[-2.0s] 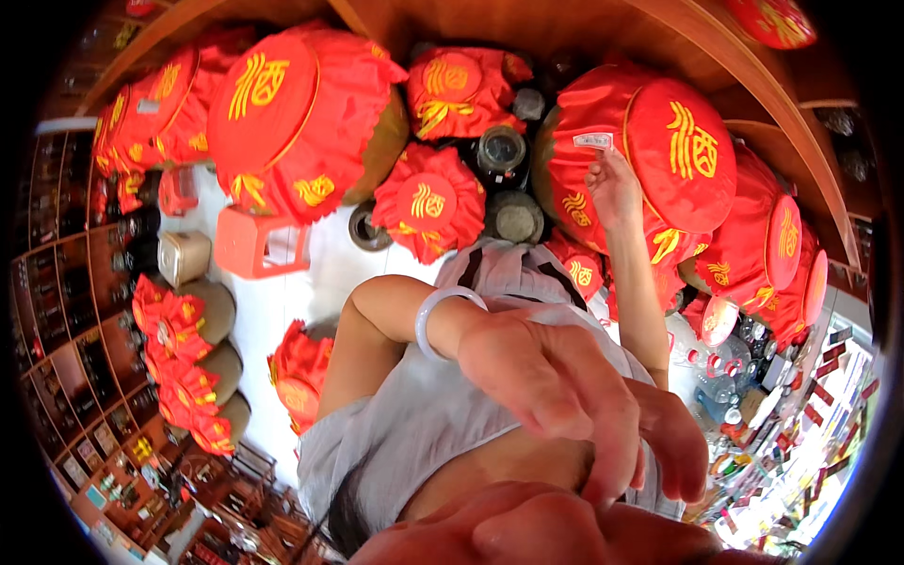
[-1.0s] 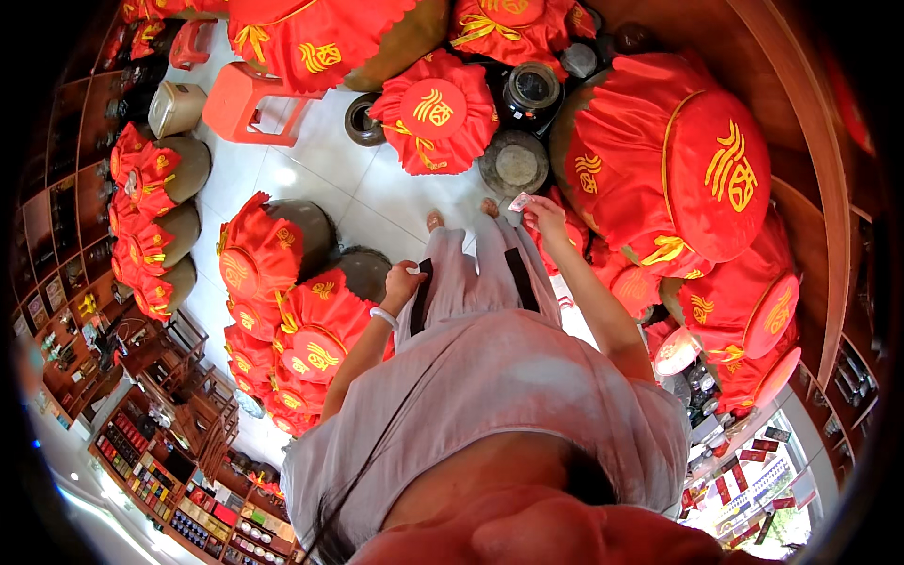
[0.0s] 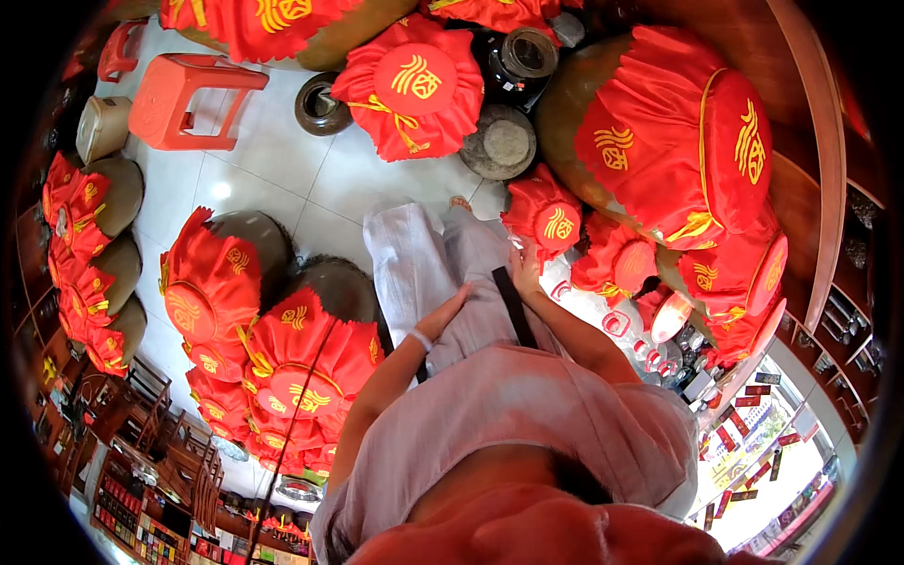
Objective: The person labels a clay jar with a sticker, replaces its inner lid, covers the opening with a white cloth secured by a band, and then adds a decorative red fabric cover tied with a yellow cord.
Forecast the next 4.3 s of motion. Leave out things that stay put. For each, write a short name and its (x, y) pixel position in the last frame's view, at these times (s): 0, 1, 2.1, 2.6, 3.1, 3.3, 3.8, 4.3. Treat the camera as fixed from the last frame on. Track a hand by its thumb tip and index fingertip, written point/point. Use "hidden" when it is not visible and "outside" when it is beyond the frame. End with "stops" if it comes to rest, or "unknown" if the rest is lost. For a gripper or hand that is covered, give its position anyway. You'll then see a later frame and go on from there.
small white sticker with red border: hidden hidden (379, 170) (380, 173) (351, 173) (344, 170) (330, 170) (329, 168)
left hand: (468, 295)/(479, 296) (446, 289)/(448, 293) (366, 173)/(365, 170) (373, 174)/(374, 174) (345, 177)/(347, 175) (338, 176)/(340, 173) (326, 176)/(329, 173) (326, 175)/(327, 171)
right hand: (509, 252)/(518, 239) (376, 175)/(375, 162) (385, 167)/(383, 166) (383, 168)/(382, 166) (385, 174)/(384, 174) (388, 187)/(388, 177) (373, 161)/(374, 145) (364, 134)/(364, 118)

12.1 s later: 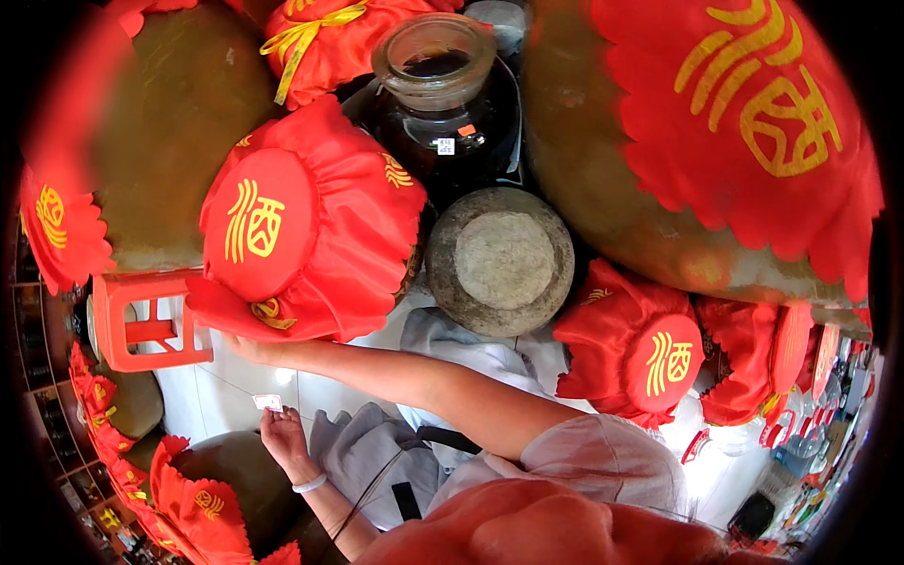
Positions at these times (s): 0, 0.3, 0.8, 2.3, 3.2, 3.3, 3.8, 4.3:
small white sticker with red border: (267, 403) (272, 398) (277, 387) (277, 343) (283, 317) stops
red fabric jar cover with yellow cord: hidden (300, 231) (303, 229) (256, 260) (249, 247) stops
left hand: (264, 412)/(266, 406) (267, 407)/(268, 400) (271, 398)/(272, 390) (274, 353)/(277, 351) (281, 328)/(288, 324) stops

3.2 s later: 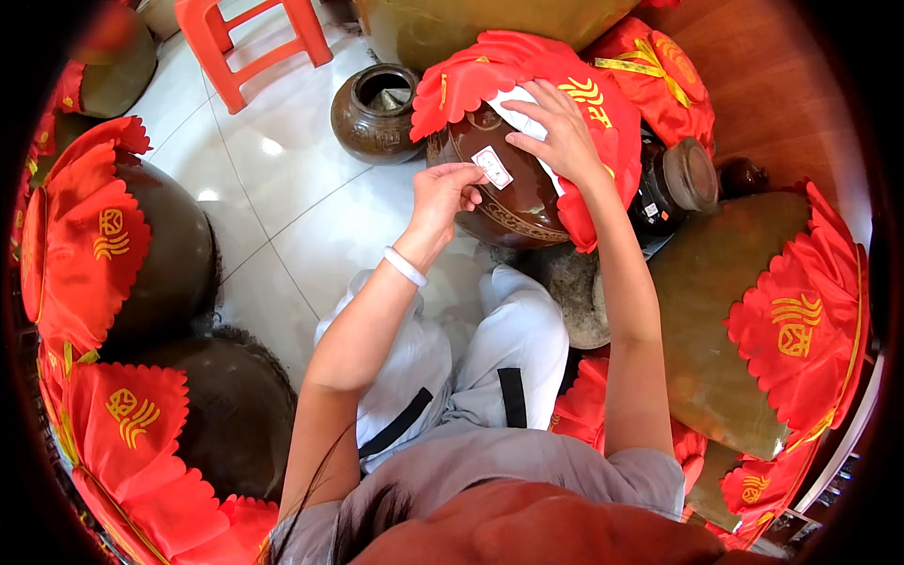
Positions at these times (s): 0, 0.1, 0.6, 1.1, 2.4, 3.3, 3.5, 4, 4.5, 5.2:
left hand: (478, 170)/(480, 173) (480, 171)/(484, 173) (487, 168)/(488, 170) (485, 168)/(487, 172) (477, 155)/(463, 165) (484, 152)/(463, 169) (478, 148)/(456, 169) (479, 147)/(455, 167) (479, 148)/(458, 167) (487, 163)/(460, 169)

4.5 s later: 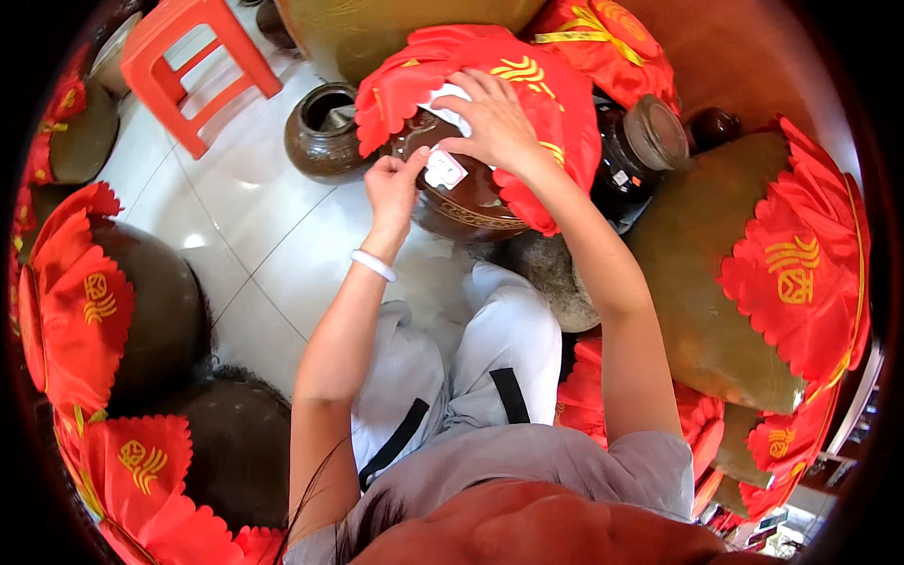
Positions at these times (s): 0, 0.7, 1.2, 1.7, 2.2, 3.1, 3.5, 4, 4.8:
left hand: (425, 150)/(407, 174) (435, 164)/(408, 175) (445, 185)/(410, 175) (448, 186)/(411, 174) (447, 190)/(435, 148) (448, 191)/(436, 151) (442, 187)/(423, 152) (434, 178)/(416, 165) (423, 164)/(412, 174)
right hand: (448, 144)/(439, 104) (461, 161)/(431, 101) (465, 168)/(429, 100) (467, 168)/(428, 110) (466, 165)/(435, 112) (469, 165)/(432, 113) (468, 164)/(434, 113) (468, 164)/(433, 114) (461, 163)/(436, 113)

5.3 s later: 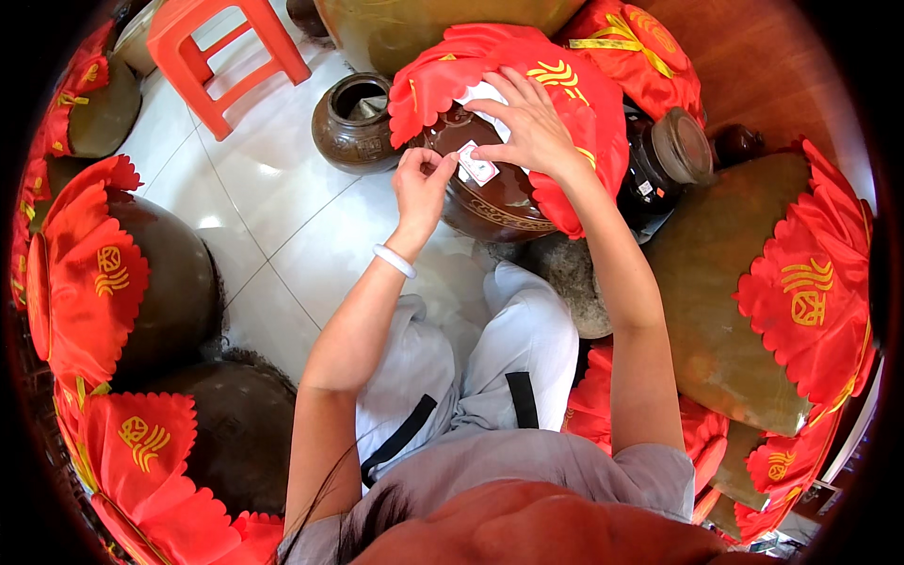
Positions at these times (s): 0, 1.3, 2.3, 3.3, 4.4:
red fabric jar cover with yellow cord: (537, 97) (533, 96) (534, 101) (553, 106) (567, 102)
left hand: (453, 159)/(441, 169) (453, 156)/(438, 171) (452, 157)/(436, 174) (543, 167)/(573, 150) (521, 95)/(522, 92)
right hand: (482, 151)/(472, 106) (483, 124)/(495, 75) (533, 213)/(580, 167) (645, 201)/(640, 201) (601, 75)/(592, 94)

